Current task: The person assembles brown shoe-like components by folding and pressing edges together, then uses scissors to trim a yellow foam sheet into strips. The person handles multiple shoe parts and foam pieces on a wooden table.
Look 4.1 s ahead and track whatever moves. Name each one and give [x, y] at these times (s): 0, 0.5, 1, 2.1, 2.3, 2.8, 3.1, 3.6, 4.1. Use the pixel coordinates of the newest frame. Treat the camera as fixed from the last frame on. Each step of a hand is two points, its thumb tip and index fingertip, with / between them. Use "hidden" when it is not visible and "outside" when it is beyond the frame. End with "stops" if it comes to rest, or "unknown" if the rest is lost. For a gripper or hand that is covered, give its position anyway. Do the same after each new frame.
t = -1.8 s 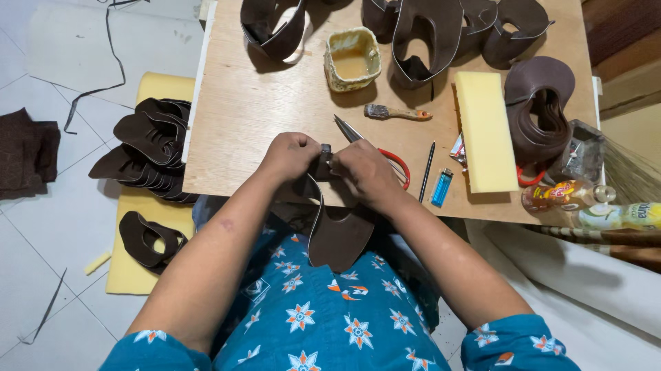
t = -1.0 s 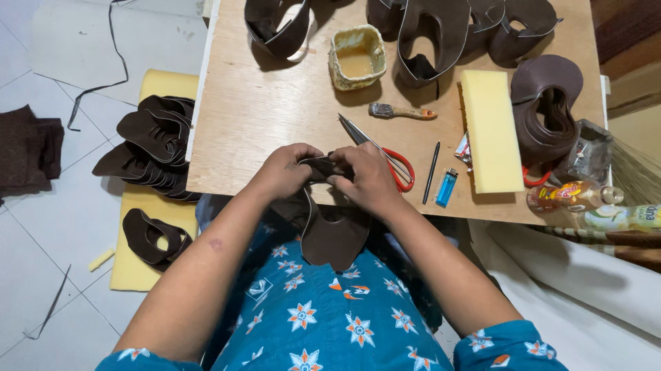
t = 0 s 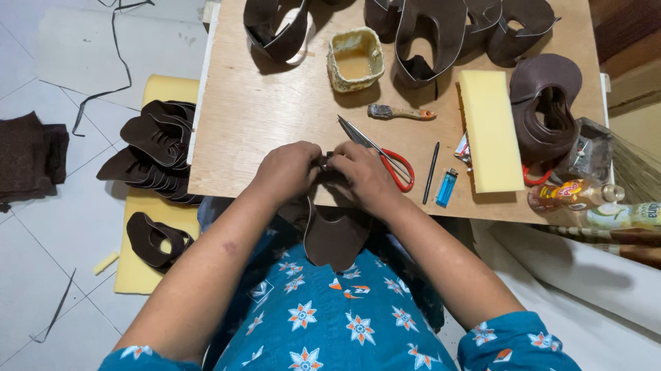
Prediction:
brown leather shoe upper: [335, 216] [337, 216] [340, 213] [342, 211] [343, 210] [348, 211] stops
left hand: [320, 170]/[316, 163] [322, 179]/[332, 160] [332, 180]/[336, 165] [329, 165]/[332, 146] [330, 161]/[331, 147] [333, 162]/[333, 155] [332, 163]/[331, 152] [334, 164]/[337, 155] [335, 163]/[331, 149]
right hand: [332, 183]/[331, 163] [354, 175]/[350, 159] [362, 171]/[357, 161] [344, 170]/[346, 158] [343, 171]/[348, 155] [359, 171]/[359, 159] [360, 171]/[354, 157] [366, 172]/[365, 154] [361, 163]/[358, 156]

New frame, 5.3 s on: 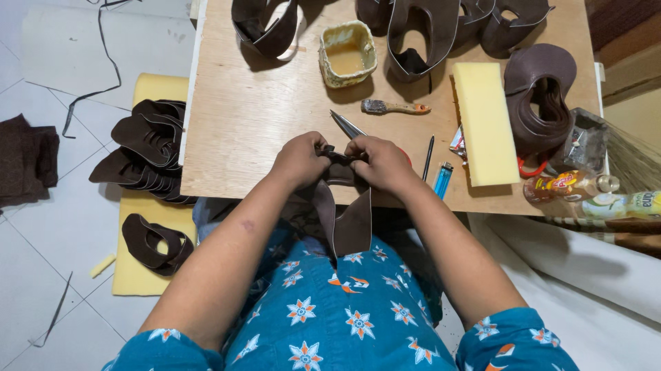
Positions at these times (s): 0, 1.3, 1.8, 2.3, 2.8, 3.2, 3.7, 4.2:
brown leather shoe upper: [343, 208] [342, 216] [344, 208] [340, 204] [334, 205] [335, 206] [334, 202] [330, 200]
left hand: [327, 163]/[321, 149] [334, 162]/[335, 154] [335, 164]/[334, 155] [324, 155]/[326, 134] [323, 150]/[317, 133] [324, 151]/[316, 134] [325, 151]/[319, 133] [313, 137]/[310, 134]
right hand: [355, 164]/[351, 152] [347, 166]/[344, 157] [352, 162]/[353, 147] [344, 158]/[344, 151] [338, 161]/[335, 146] [340, 159]/[335, 150] [336, 157]/[340, 151] [341, 158]/[327, 139]

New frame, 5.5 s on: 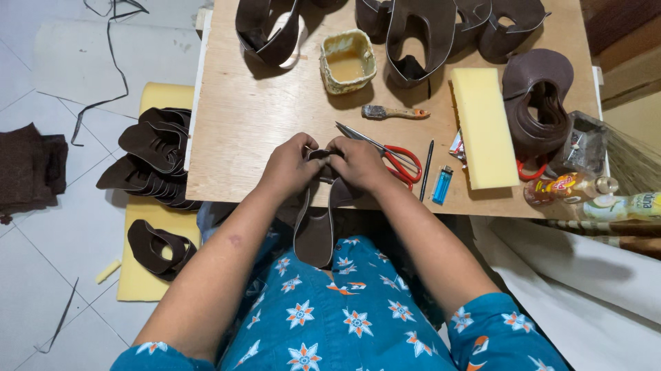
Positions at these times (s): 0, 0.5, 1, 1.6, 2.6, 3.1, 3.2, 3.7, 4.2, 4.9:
brown leather shoe upper: [318, 210] [324, 212] [338, 187] [347, 81] [318, 71] [277, 59] [282, 78] [307, 70] [242, 64] [251, 145]
left hand: [317, 163]/[313, 150] [323, 167]/[317, 162] [337, 153]/[337, 129] [310, 134]/[310, 127] [293, 132]/[303, 133] [263, 122]/[269, 111] [268, 122]/[274, 104] [282, 114]/[278, 107] [281, 127]/[293, 153] [307, 125]/[307, 124]
right hand: [329, 160]/[329, 148] [334, 167]/[337, 160] [353, 143]/[351, 133] [342, 143]/[336, 128] [320, 131]/[313, 116] [298, 103]/[300, 88] [299, 102]/[303, 85] [301, 110]/[303, 101] [319, 100]/[308, 105] [323, 123]/[320, 131]

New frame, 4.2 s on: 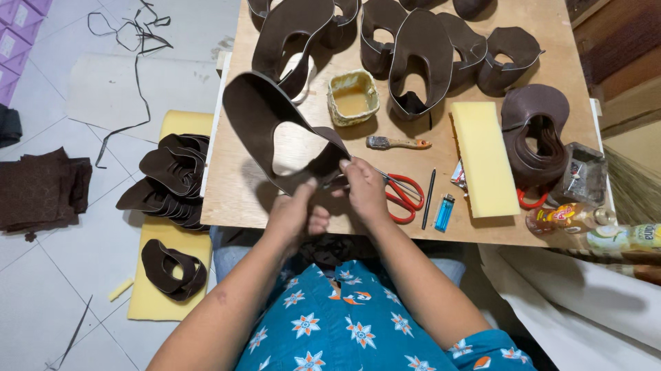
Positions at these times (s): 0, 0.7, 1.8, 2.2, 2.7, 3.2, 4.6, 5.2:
brown leather shoe upper: [281, 134] [284, 196] [287, 198] [288, 196] [291, 196] [289, 196] stops
thin metal rod tool: [383, 177] [383, 177] [383, 177] [383, 177] [368, 167] [378, 167] [364, 175] [369, 181]
left hand: [312, 183]/[321, 204] [334, 180]/[333, 177] [336, 182]/[334, 191] [337, 183]/[335, 191] [337, 180]/[334, 191] [338, 179]/[336, 188] stops
right hand: [345, 162]/[335, 165] [346, 177]/[343, 182] [344, 182]/[346, 175] [349, 185]/[349, 178] [370, 175]/[370, 166] [385, 183]/[390, 174] [350, 177]/[353, 176] [350, 182]/[352, 179]

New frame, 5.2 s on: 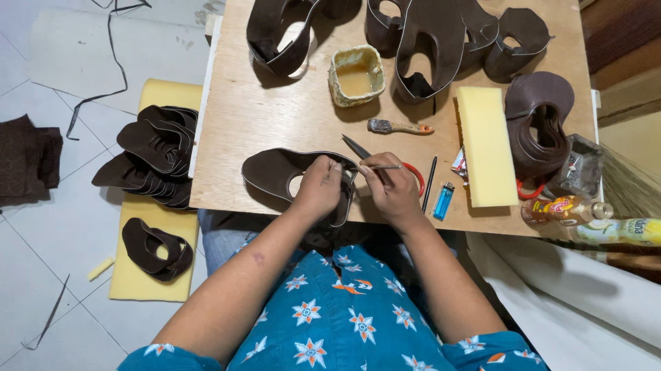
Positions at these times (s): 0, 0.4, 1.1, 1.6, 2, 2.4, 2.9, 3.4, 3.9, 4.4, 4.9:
brown leather shoe upper: [286, 179] [287, 180] [286, 181] [286, 180] [286, 178] [285, 179] [284, 179] [283, 180] [287, 180] [280, 182] [334, 210]
thin metal rod tool: [376, 168] [363, 166] [366, 171] [395, 174] [387, 182] [387, 177] [372, 175] [358, 171] [407, 147] [376, 153] [392, 161]
left hand: [339, 164]/[335, 173] [343, 168]/[337, 175] [342, 166]/[337, 175] [340, 166]/[333, 174] [341, 164]/[334, 172] [339, 165]/[331, 173] [339, 164]/[332, 171] [341, 170]/[335, 175] [339, 165]/[335, 172] [334, 169]/[342, 154] [327, 157]/[328, 154]
right hand: [361, 170]/[363, 167] [356, 166]/[361, 164] [355, 171]/[360, 169] [374, 171]/[370, 173] [372, 179]/[373, 175] [370, 176]/[370, 172] [360, 175]/[360, 171] [350, 175]/[353, 170] [382, 155]/[384, 156] [372, 171]/[381, 160] [362, 170]/[353, 149]

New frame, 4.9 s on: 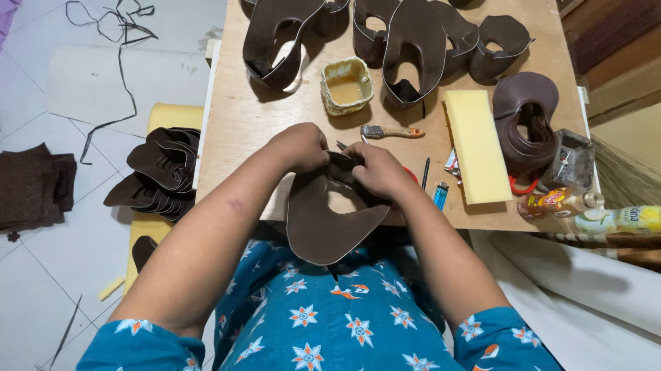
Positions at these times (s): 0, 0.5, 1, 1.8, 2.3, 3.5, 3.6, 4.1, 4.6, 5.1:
brown leather shoe upper: [330, 211] [311, 219] [300, 220] [335, 146] [347, 143] [354, 129] [350, 138] [337, 143] [360, 142] [365, 150]
left hand: [321, 161]/[322, 158] [315, 179]/[312, 176] [316, 183]/[311, 181] [306, 154]/[308, 144] [316, 158]/[316, 160] [327, 165]/[327, 162] [323, 164]/[326, 159] [322, 167]/[330, 164] [330, 174]/[330, 165] [326, 186]/[323, 184]
right hand: [354, 172]/[345, 153] [338, 203]/[338, 190] [333, 199]/[339, 195] [349, 146]/[341, 134] [339, 165]/[330, 148] [361, 148]/[369, 136] [354, 153]/[356, 141] [350, 160]/[351, 147] [351, 161]/[348, 152] [355, 163]/[350, 157]

